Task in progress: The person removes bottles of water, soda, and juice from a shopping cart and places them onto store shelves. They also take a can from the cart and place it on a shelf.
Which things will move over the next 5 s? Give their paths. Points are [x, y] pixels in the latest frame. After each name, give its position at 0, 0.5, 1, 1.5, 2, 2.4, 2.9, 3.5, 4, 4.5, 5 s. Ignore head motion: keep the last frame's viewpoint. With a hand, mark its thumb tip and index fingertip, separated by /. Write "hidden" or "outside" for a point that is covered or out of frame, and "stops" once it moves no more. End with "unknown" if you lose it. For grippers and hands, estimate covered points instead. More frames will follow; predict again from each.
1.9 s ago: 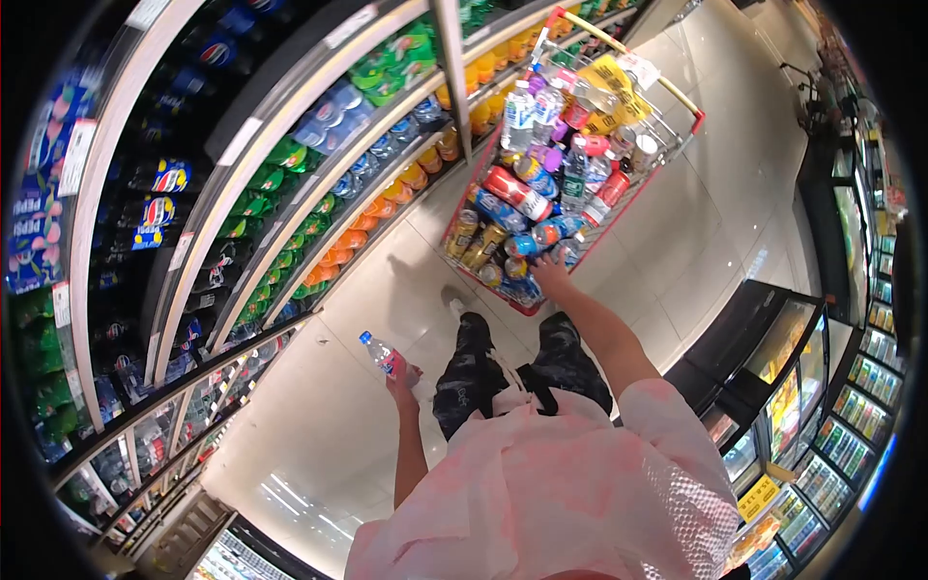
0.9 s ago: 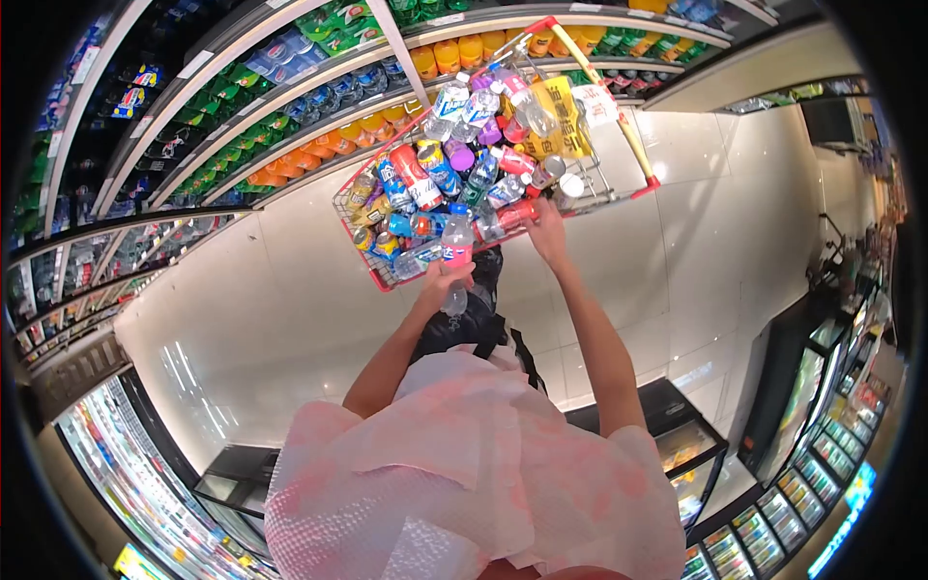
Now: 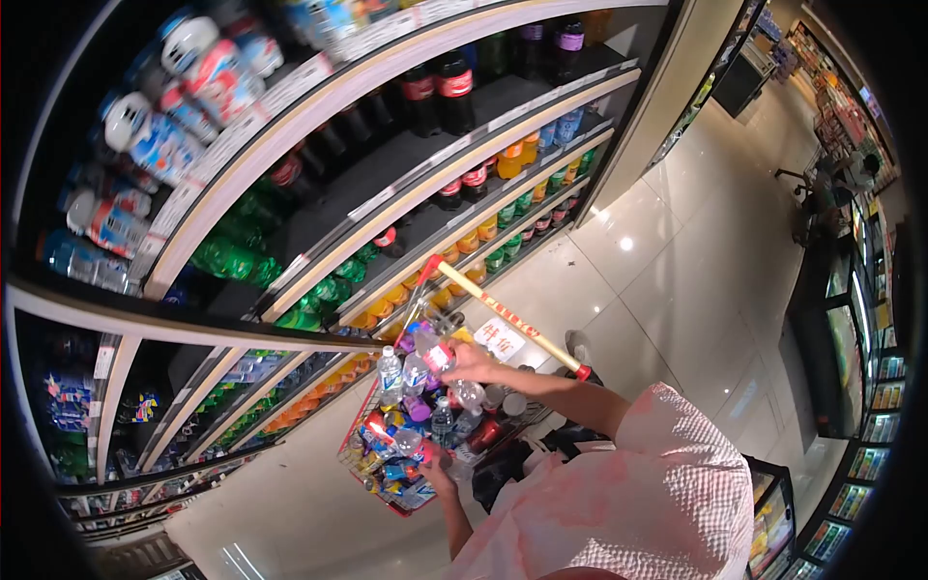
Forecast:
clear bottle with pink label and blue cap: [419, 448] [571, 275] [651, 45] hidden hidden hidden hidden hidden hidden hidden hidden
clear bottle with pink label and blue cap: [436, 352] [642, 199] [671, 53] hidden hidden hidden hidden hidden hidden hidden hidden
can with white lid: [518, 407] hidden hidden hidden hidden hidden hidden hidden hidden [495, 395] [516, 387]
left hand: [435, 451]/[430, 451] [592, 286]/[575, 275] [662, 56]/[646, 32] [580, 28]/[559, 15] [541, 55]/[531, 39] [533, 48]/[520, 36] [604, 50]/[585, 43] [507, 377]/[495, 390] [498, 387]/[477, 402] [517, 396]/[486, 407] [515, 394]/[491, 394]
right hand: [444, 378]/[448, 350] [653, 222]/[650, 195] [669, 61]/[679, 48] [585, 31]/[586, 22] [571, 36]/[568, 32] [568, 41]/[566, 41] [595, 39]/[589, 38] [641, 228]/[638, 229] [626, 261]/[624, 261] [613, 266]/[611, 266] [540, 343]/[526, 348]

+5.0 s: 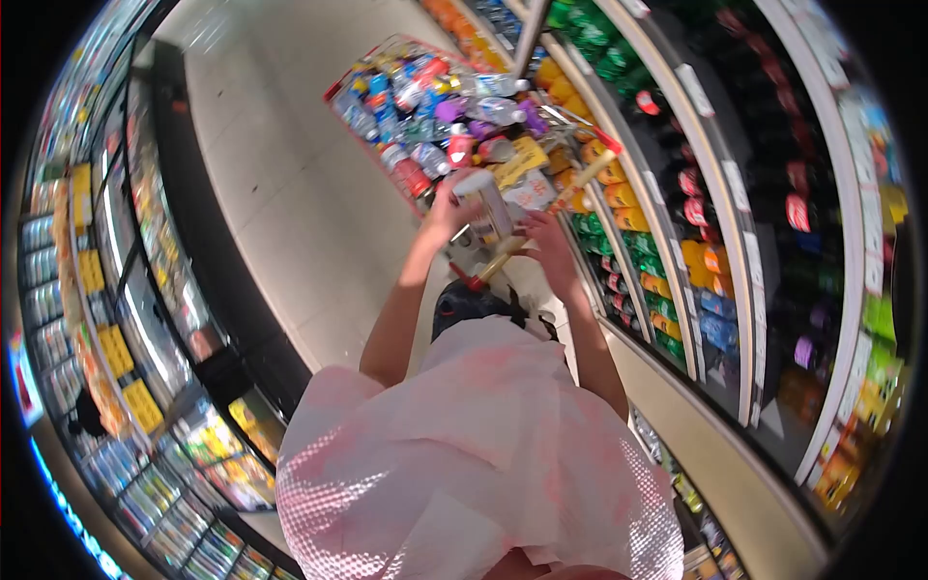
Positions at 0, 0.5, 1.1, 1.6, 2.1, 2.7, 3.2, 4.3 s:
can with white lid: [481, 203] [569, 278] [497, 226] [586, 307] [664, 372] [759, 432] [756, 442] hidden
left hand: [477, 198]/[479, 173] [457, 196]/[439, 176] [469, 196]/[457, 171] [465, 197]/[458, 181] [466, 190]/[453, 177] [676, 312]/[684, 305] [799, 359]/[814, 343] [784, 357]/[782, 340]
right hand: [536, 233]/[529, 218] [565, 276]/[563, 268] [481, 246]/[508, 212] [575, 306]/[587, 295] [668, 372]/[674, 367] [759, 430]/[763, 430] [753, 441]/[759, 438] [789, 332]/[794, 335]

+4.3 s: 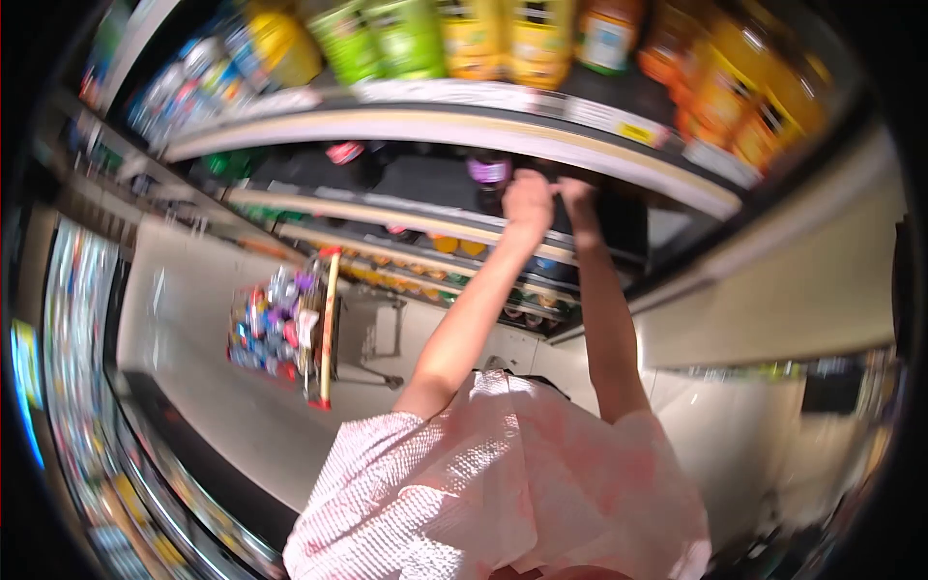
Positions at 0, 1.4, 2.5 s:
left hand: [554, 185]/[528, 182] [289, 324]/[275, 317] [269, 346]/[257, 352]
right hand: [559, 163]/[574, 155] [424, 272]/[438, 264] [474, 238]/[482, 226]

